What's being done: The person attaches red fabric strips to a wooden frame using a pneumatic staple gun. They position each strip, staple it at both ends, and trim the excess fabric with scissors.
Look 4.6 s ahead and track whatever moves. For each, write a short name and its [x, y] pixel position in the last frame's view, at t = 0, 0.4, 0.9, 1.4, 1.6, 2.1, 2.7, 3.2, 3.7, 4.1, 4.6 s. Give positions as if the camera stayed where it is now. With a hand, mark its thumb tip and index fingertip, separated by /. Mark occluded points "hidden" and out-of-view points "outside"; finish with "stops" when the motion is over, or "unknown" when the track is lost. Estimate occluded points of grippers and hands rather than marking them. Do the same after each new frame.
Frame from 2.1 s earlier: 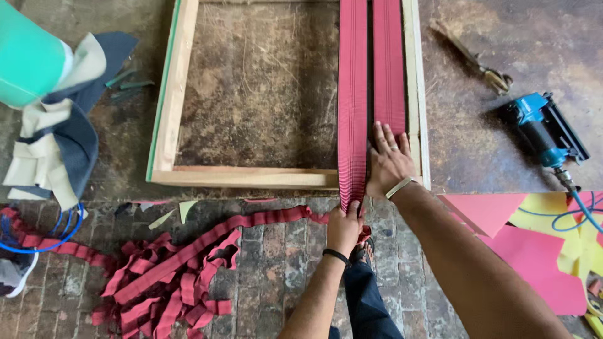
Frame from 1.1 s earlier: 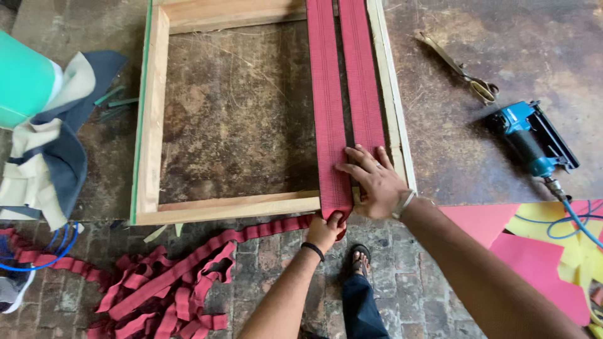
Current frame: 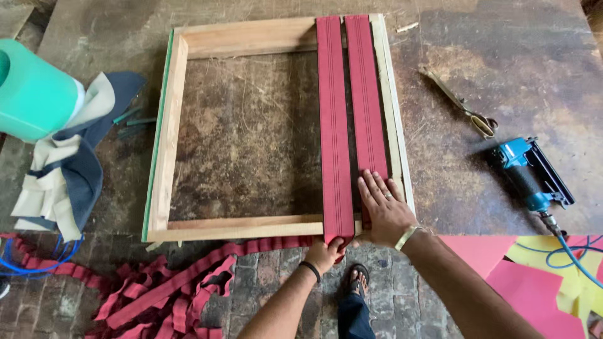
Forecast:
blue pneumatic staple gun: [526, 172] [526, 172] [526, 172] [526, 172] [526, 172] [526, 172] [538, 167] [430, 239] [379, 228] [362, 228] [348, 224]
red webbing strip: [334, 127] [337, 133] [334, 146] [326, 144] [327, 137] [330, 119] [333, 135] [343, 131] [348, 130] [351, 130] [355, 129]
left hand: [343, 246]/[340, 242] [348, 235]/[343, 232] [342, 228]/[353, 251] [333, 224]/[339, 239] [338, 221]/[341, 235] [339, 224]/[340, 234] [341, 242]/[345, 250] [349, 232]/[351, 239] [355, 235]/[356, 246] [359, 231]/[358, 234] [359, 231]/[359, 228]
right hand: [353, 240]/[364, 179] [350, 220]/[361, 171] [357, 213]/[358, 166] [343, 210]/[353, 163] [348, 208]/[349, 159] [369, 220]/[371, 175] [519, 189]/[545, 161] [415, 270]/[422, 277] [378, 258]/[374, 249] [357, 253]/[358, 248] [346, 254]/[349, 250]

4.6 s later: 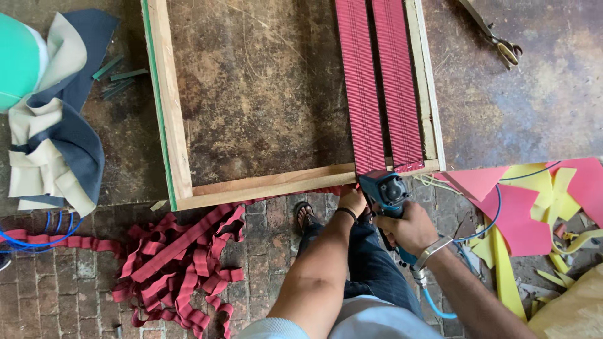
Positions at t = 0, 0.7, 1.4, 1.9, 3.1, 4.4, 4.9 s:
blue pneumatic staple gun: [388, 202] [529, 120] [552, 100] stops
large brass-handled scissors: [490, 35] [490, 35] [477, 49] [474, 67] [446, 171] [420, 183] [467, 58]
red webbing strip: [359, 73] [380, 65] [430, 56] [425, 55] [403, 61] [389, 61] [424, 25]
left hand: [367, 180]/[366, 177] [373, 198]/[373, 195] [389, 196]/[381, 198] [388, 192]/[380, 196] [385, 194]/[376, 192] [391, 201]/[379, 200] [389, 202]/[382, 193]
right hand: [378, 220]/[378, 215] [503, 141]/[515, 117] [465, 74]/[472, 64] [462, 93]/[453, 91] [461, 182]/[460, 177] [439, 191]/[445, 181] [464, 86]/[457, 91]

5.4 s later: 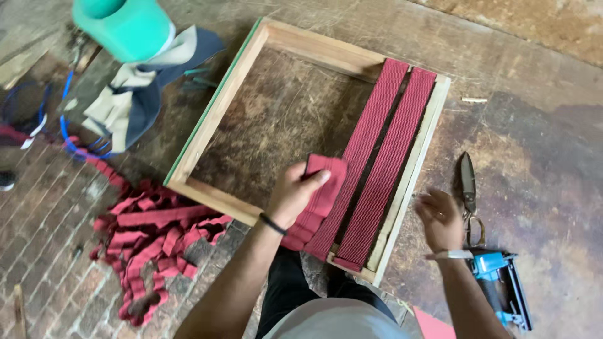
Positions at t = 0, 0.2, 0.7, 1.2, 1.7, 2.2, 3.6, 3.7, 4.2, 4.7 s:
blue pneumatic staple gun: [497, 285] [497, 285] [497, 285] [497, 285] [505, 283] [438, 128] [379, 47] [377, 46] [423, 70] [422, 80]
red webbing strip: [318, 198] [322, 178] [331, 157] [333, 152] [335, 147] [336, 145] [340, 152] [340, 153] [339, 141] [335, 138]
left hand: [328, 174]/[328, 169] [346, 143]/[346, 135] [359, 77]/[362, 72] [375, 58]/[363, 52] [377, 60]/[367, 59] [375, 59]/[364, 62] [364, 88]/[354, 85] [364, 93]/[353, 89] [353, 125]/[362, 137] [345, 138]/[354, 146]
right hand: [420, 208]/[430, 194] [367, 166]/[382, 146] [375, 78]/[381, 70] [493, 163]/[501, 163] [493, 286]/[502, 292] [427, 146]/[436, 149] [371, 58]/[372, 64] [371, 58]/[373, 65] [413, 84]/[439, 80] [382, 80]/[399, 49]

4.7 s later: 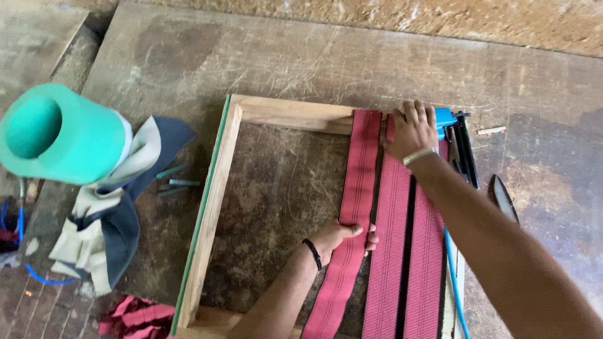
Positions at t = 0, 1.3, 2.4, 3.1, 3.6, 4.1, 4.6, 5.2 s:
blue pneumatic staple gun: [450, 137] [450, 137] [450, 137] [450, 137] [450, 137] [418, 133] [424, 210] outside
red webbing strip: [351, 226] [339, 244] [320, 279] [329, 218] [338, 199] [338, 214] [341, 201] [358, 211]
left hand: [364, 226]/[375, 231] [343, 287]/[353, 302] outside [324, 308]/[324, 319] [333, 317]/[332, 314] outside/[320, 335] [329, 328]/[328, 328] [349, 328]/[343, 313]
right hand: [384, 141]/[397, 104] outside/[362, 310] [339, 326]/[351, 287] outside/[350, 294] outside/[368, 299] [394, 167]/[421, 136] [408, 223]/[422, 204] outside

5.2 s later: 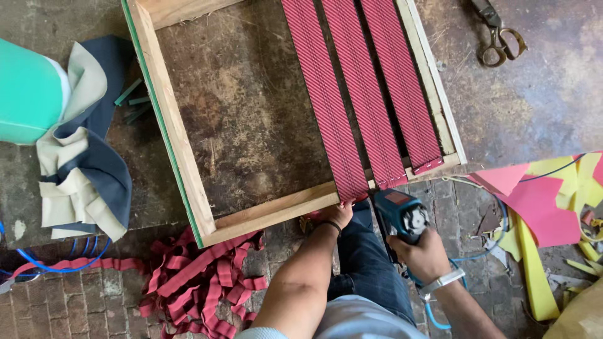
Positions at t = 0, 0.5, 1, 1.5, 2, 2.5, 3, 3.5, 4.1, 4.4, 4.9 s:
blue pneumatic staple gun: [403, 224] [381, 223] [368, 226] [399, 187] [417, 154] [428, 153] [415, 103] stops
large brass-handled scissors: [493, 21] [493, 21] [493, 21] [493, 21] [493, 21] [493, 21] [493, 21] [474, 50] [425, 177] [393, 175] [389, 173]
square wooden frame: [292, 94] [292, 94] [292, 94] [292, 94] [291, 94] [319, 72] [326, 87] [326, 66] stops
red webbing strip: [323, 89] [322, 86] [328, 83] [322, 83] [316, 81] [338, 71] [350, 85] [340, 63] [336, 66] [333, 62] [333, 62]
left hand: [355, 193]/[345, 187] [355, 191]/[348, 190] [351, 193]/[348, 191] [356, 193]/[360, 193] [341, 188]/[356, 195] [330, 172]/[337, 181] [350, 188]/[367, 198] [357, 202]/[350, 196] stops
right hand: [392, 239]/[400, 249] [378, 235]/[391, 246] [363, 241]/[378, 245] [393, 206]/[406, 181] [394, 168]/[401, 138] [401, 177]/[406, 145] [476, 67]/[474, 54] [468, 71]/[477, 80] [460, 194]/[470, 188] [425, 195]/[438, 181] [423, 194]/[437, 182]

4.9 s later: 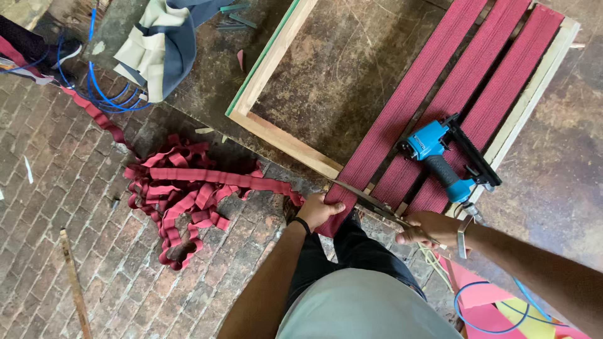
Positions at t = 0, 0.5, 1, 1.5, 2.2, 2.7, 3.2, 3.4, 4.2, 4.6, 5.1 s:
blue pneumatic staple gun: [445, 158] [445, 158] [445, 158] [445, 158] [445, 158] [445, 158] [435, 168] [427, 189] outside outside outside
large brass-handled scissors: [384, 208] [370, 202] [454, 97] [493, 86] [498, 117] [498, 117] [498, 117] [498, 117] hidden hidden hidden
red webbing strip: hidden hidden [327, 205] [355, 145] [379, 69] [374, 83] [375, 82] [372, 84] [384, 80] stops
left hand: [343, 206]/[341, 204] [342, 210]/[337, 206] [329, 196]/[332, 194] [363, 127]/[357, 127] outside outside outside outside outside outside [429, 0]/outside
right hand: [396, 239]/[415, 240] [382, 231]/[400, 232] [455, 129]/[455, 138] [484, 109]/[504, 93] outside outside [419, 182]/[451, 178] [431, 205]/[446, 187] outside outside outside

